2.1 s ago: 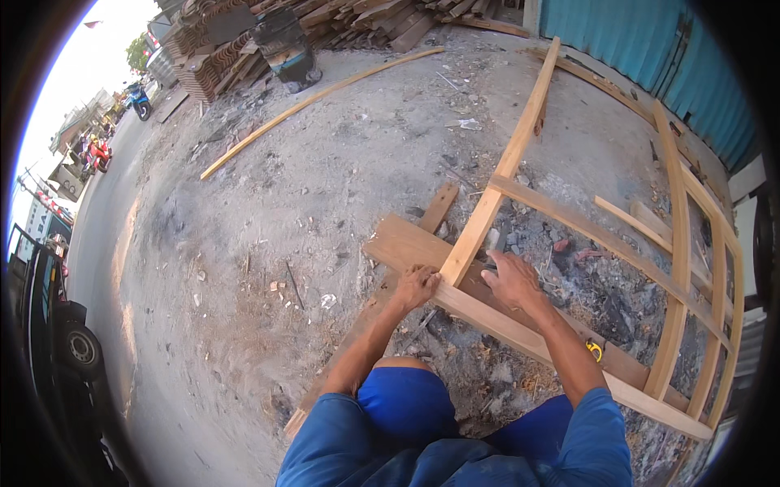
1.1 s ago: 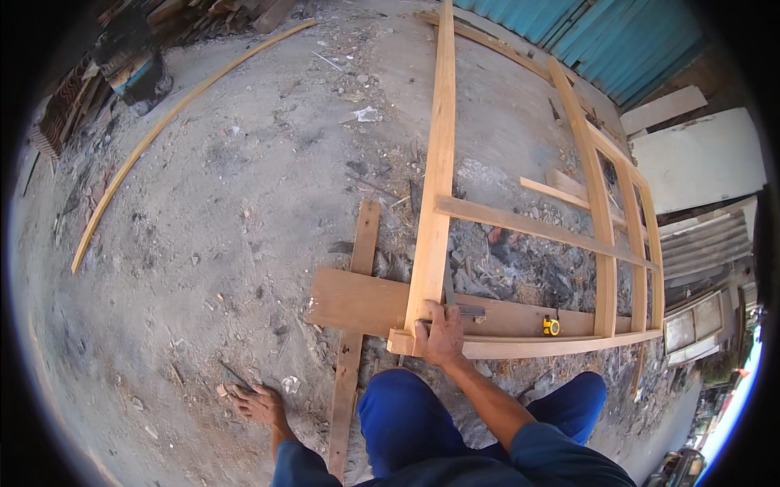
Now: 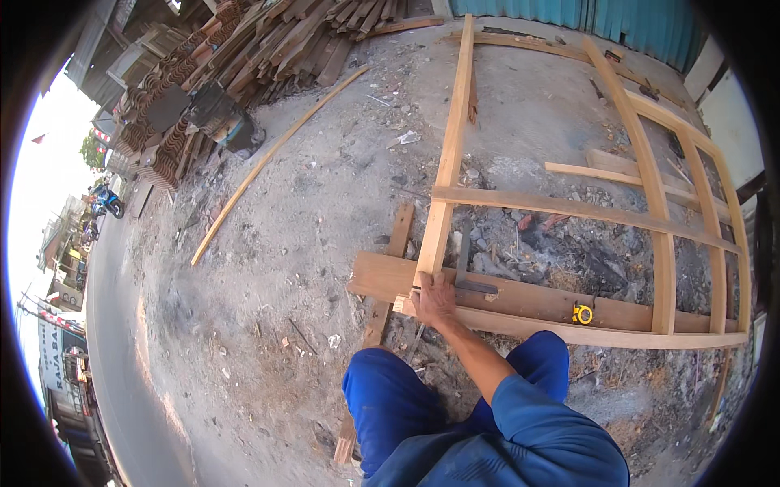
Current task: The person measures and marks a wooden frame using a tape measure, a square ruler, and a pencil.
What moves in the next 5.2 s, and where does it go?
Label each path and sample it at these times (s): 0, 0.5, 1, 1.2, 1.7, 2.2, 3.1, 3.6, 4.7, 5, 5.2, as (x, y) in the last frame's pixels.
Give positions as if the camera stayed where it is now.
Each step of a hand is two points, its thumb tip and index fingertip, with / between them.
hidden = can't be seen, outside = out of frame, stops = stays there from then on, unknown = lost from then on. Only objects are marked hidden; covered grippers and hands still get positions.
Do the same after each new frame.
long thin wooden slat: (268, 156) (268, 156) (268, 156) (268, 156) (268, 156) (268, 156) (268, 156) (261, 182) (292, 213) (294, 220) (296, 207)
dark pencil: hidden hidden hidden (431, 296) (386, 291) (405, 299) (301, 247) (302, 250) (298, 251) (299, 244) (299, 261)
left hand: (366, 419)/(364, 424) (316, 397)/(344, 393) (302, 385)/(311, 375) (295, 374)/(310, 363) (312, 297)/(313, 294) (285, 263)/(274, 259) (261, 245)/(249, 241) (231, 226)/(219, 223) (255, 273)/(249, 270) (264, 274)/(254, 268) (261, 274)/(252, 268)
right hand: (415, 294)/(427, 273) (422, 301)/(432, 293) (430, 300)/(437, 291) (430, 300)/(439, 288) (385, 292)/(390, 281) (402, 299)/(409, 286) (301, 255)/(309, 230) (301, 258)/(310, 232) (300, 259)/(308, 235) (300, 254)/(307, 237) (294, 268)/(305, 265)

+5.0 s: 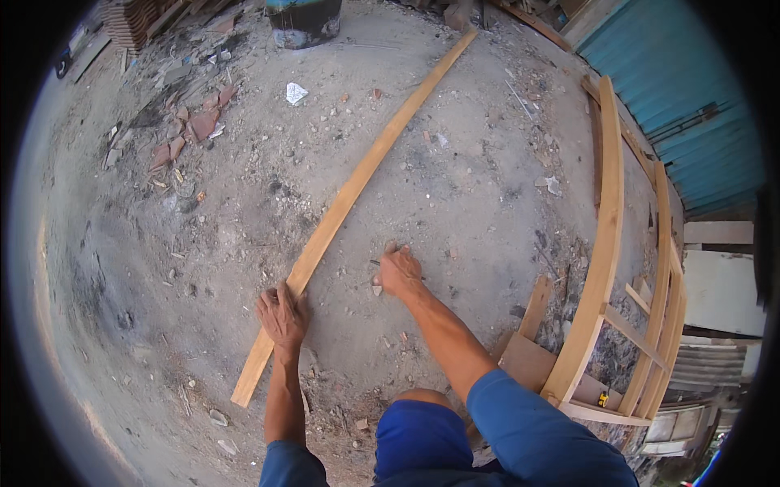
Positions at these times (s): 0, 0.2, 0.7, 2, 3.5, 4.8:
long thin wooden slat: (347, 197) (360, 179) (377, 185) (609, 338) (577, 366) (562, 362)
dark pencil: (377, 262) (397, 308) (451, 377) (640, 391) (642, 387) (603, 371)
left hand: (301, 299)/(282, 283) (295, 297)/(277, 283) (326, 309)/(319, 316) (492, 359)/(487, 331) (555, 379)/(573, 350) (564, 374)/(574, 362)
right hand: (381, 281)/(395, 255) (392, 319)/(404, 315) (441, 382)/(448, 386) (652, 374)/(643, 379) (649, 381)/(644, 378) (606, 370)/(602, 367)

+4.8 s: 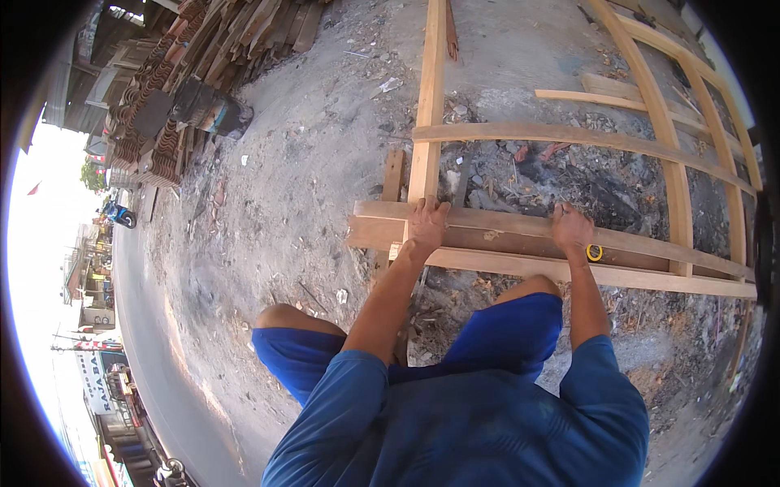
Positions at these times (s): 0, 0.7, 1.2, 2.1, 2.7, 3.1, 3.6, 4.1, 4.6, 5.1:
long thin wooden slat: (536, 226) (559, 228) (569, 225) (569, 230) (576, 233) (568, 238) (592, 238) (620, 247) (619, 243) (615, 241)
dark pencil: (562, 209) (567, 245) (563, 258) (550, 255) (550, 261) (547, 248) (548, 220) (551, 218) hidden hidden
left hand: (444, 225)/(445, 206) (374, 203)/(375, 207) (393, 201)/(392, 201) (407, 210)/(409, 205) (412, 209)/(413, 211) (417, 217)/(416, 217) (411, 217)/(410, 216) (409, 218)/(407, 206) (414, 222)/(410, 207) (415, 221)/(409, 213)
right hand: (558, 205)/(563, 206) (550, 248)/(563, 237) (530, 268)/(548, 253) (532, 263)/(545, 247) (531, 270)/(544, 255) (527, 260)/(543, 240) (534, 245)/(541, 225) (534, 246)/(538, 230) (530, 246)/(539, 228) (529, 249)/(537, 226)

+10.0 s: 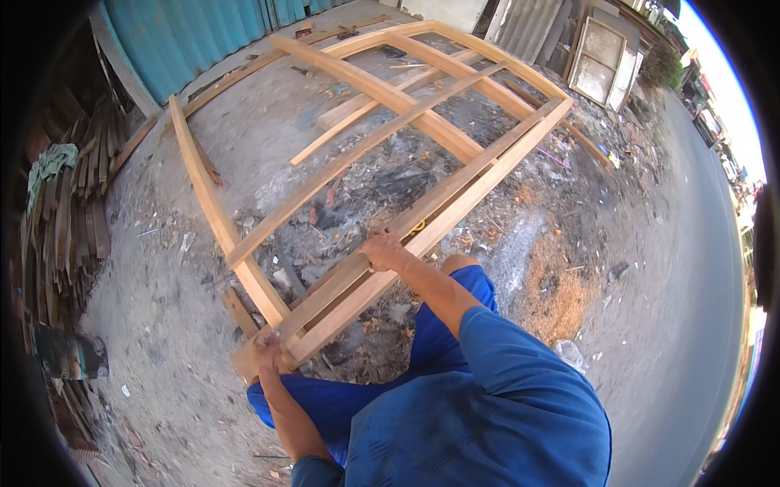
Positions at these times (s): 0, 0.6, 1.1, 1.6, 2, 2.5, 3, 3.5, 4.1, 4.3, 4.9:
long thin wooden slat: (430, 203) (412, 222) (421, 214) (419, 217) (424, 216) (419, 219) (417, 218) (415, 219) (399, 240) (393, 247) (395, 246)
dark pencil: hidden (375, 243) (379, 241) (377, 245) (368, 248) (384, 230) (380, 230) (405, 210) (433, 188) stops
left hand: (275, 332)/(273, 336) (284, 329)/(280, 331) (288, 334)/(285, 338) (287, 338)/(282, 341) (283, 343)/(276, 345) (265, 359)/(255, 361) (281, 417)/(272, 425) (257, 385)/(256, 391) (266, 353)/(267, 352) stops
right hand: (372, 269)/(366, 255) (380, 269)/(367, 249) (385, 267)/(374, 252) (383, 267)/(373, 254) (378, 277)/(367, 260) (397, 257)/(378, 234) (398, 253)/(381, 239) (411, 238)/(393, 216) (445, 214)/(429, 195) stops

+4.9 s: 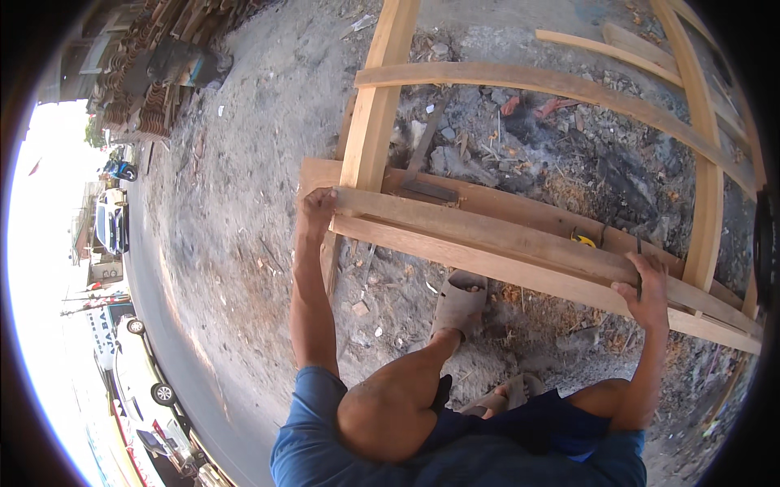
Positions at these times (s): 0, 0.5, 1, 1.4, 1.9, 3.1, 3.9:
long thin wooden slat: (542, 247) (521, 268) (514, 279) (513, 282) (512, 283) (590, 311) (581, 307)
dark pencil: (639, 253) (633, 290) (632, 301) (631, 307) (628, 304) (624, 290) (616, 283)
left hand: (334, 192)/(338, 193) (331, 213)/(335, 211) (328, 224)/(332, 221) (327, 228)/(330, 225) (324, 226)/(332, 224) (306, 224)/(315, 225) (303, 221)/(311, 220)
right hand: (619, 289)/(631, 256) (617, 316)/(630, 283) (615, 326)/(627, 292) (615, 329)/(627, 296) (614, 329)/(625, 297) (601, 324)/(614, 294) (596, 322)/(608, 291)

